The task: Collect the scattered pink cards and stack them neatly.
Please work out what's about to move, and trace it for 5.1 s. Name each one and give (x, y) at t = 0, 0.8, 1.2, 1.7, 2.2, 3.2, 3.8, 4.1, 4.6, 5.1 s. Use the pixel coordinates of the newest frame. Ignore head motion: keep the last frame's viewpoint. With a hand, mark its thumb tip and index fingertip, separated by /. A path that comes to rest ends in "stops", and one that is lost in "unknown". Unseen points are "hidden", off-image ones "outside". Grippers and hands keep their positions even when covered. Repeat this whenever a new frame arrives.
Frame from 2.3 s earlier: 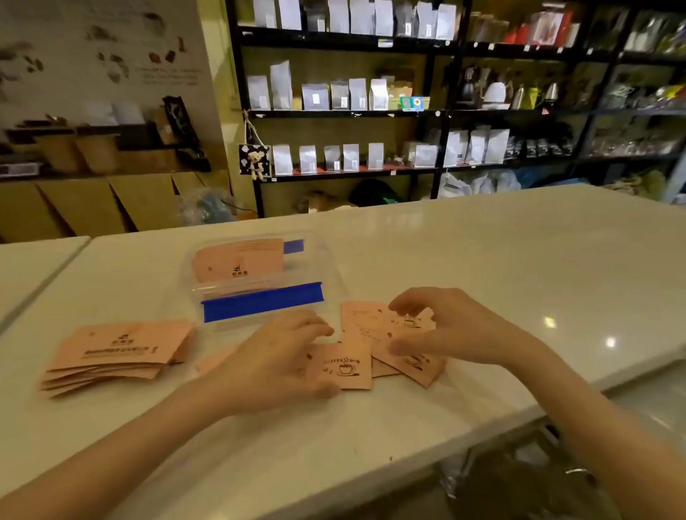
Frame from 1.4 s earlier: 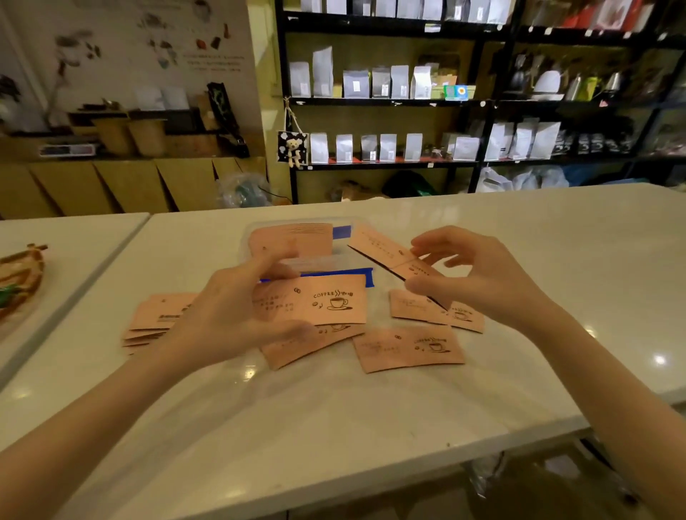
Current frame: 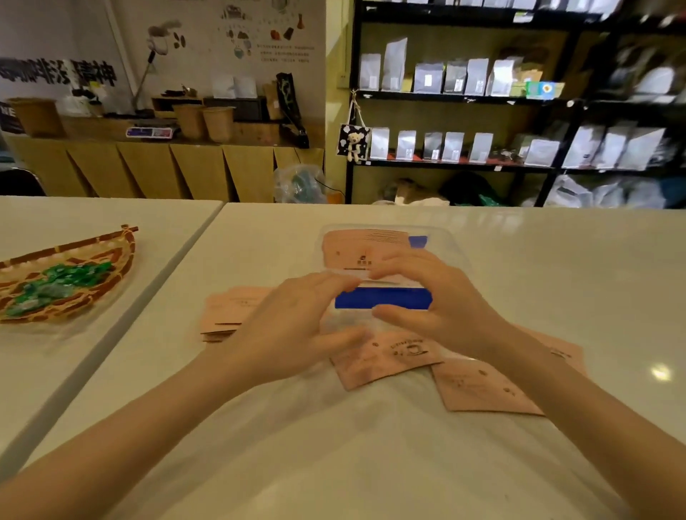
pink printed card: (386, 357) (398, 352) (396, 350) (309, 280) (241, 302) hidden hidden hidden hidden hidden
pink printed card: (491, 388) (482, 387) (518, 345) (404, 252) (271, 274) (272, 307) stops
pink printed card: (544, 351) (544, 351) (544, 351) (544, 351) (544, 351) (544, 351) (532, 346) (537, 353) (512, 296) (316, 273)
left hand: (381, 330)/(376, 270) (425, 377)/(399, 327) (424, 377)/(400, 318) (325, 304)/(316, 250) (275, 324)/(278, 269) (482, 298)/(478, 241) (525, 360)/(518, 322) (529, 364)/(524, 321) (512, 319)/(493, 250) (310, 288)/(310, 244)
right hand: (368, 307)/(360, 275) (490, 411)/(466, 352) (527, 376)/(499, 322) (393, 258)/(393, 226) (257, 291)/(275, 253) (464, 253)/(456, 231) (536, 367)/(537, 323) (540, 376)/(538, 335) (519, 315)/(506, 269) (320, 289)/(324, 248)

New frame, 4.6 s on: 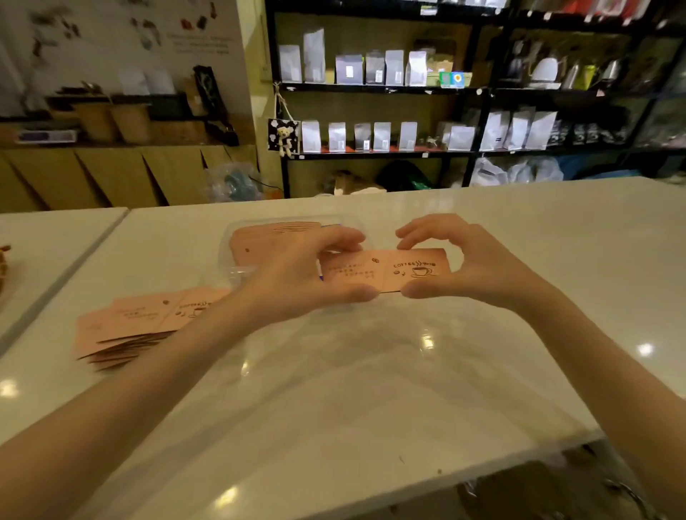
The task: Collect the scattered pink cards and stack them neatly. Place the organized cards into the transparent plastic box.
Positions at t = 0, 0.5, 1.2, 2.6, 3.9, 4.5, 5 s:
stack of pink cards: (148, 327) (148, 327) (148, 327) (166, 335) (312, 325) stops
pink printed card: (384, 270) (190, 270) (142, 319) hidden hidden hidden hidden
left hand: (386, 292)/(376, 230) (190, 288)/(190, 242) (131, 339)/(143, 305) (134, 367)/(144, 306) (289, 358)/(277, 292) (307, 350)/(286, 291) (312, 360)/(278, 283)
right hand: (398, 288)/(391, 246) (202, 287)/(210, 245) (141, 331)/(161, 292) (177, 345)/(182, 306) (345, 353)/(336, 279) (319, 355)/(320, 288) (327, 361)/(313, 290)

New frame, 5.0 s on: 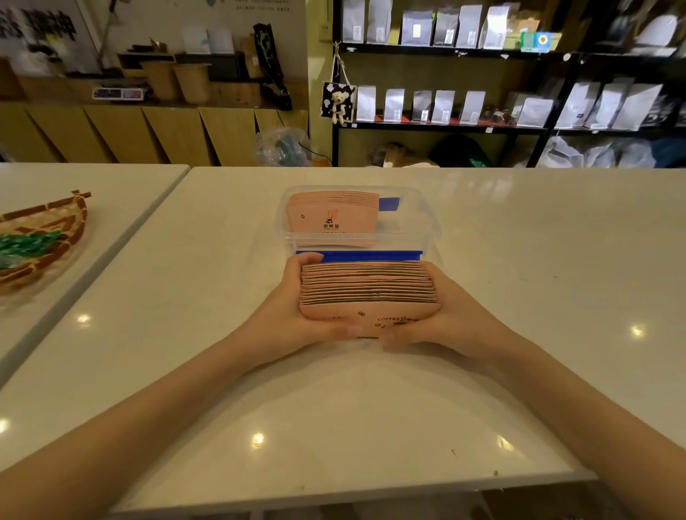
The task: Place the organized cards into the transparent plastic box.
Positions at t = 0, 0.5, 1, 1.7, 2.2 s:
stack of pink cards: (369, 298) (368, 303) (366, 216) (336, 223) (334, 224)
left hand: (367, 337)/(335, 253) (340, 325)/(348, 277) (333, 235)/(342, 194) (310, 232)/(314, 208) (312, 232)/(313, 207)
right hand: (381, 340)/(372, 265) (398, 327)/(387, 277) (401, 230)/(389, 197) (356, 227)/(351, 209) (350, 234)/(344, 203)

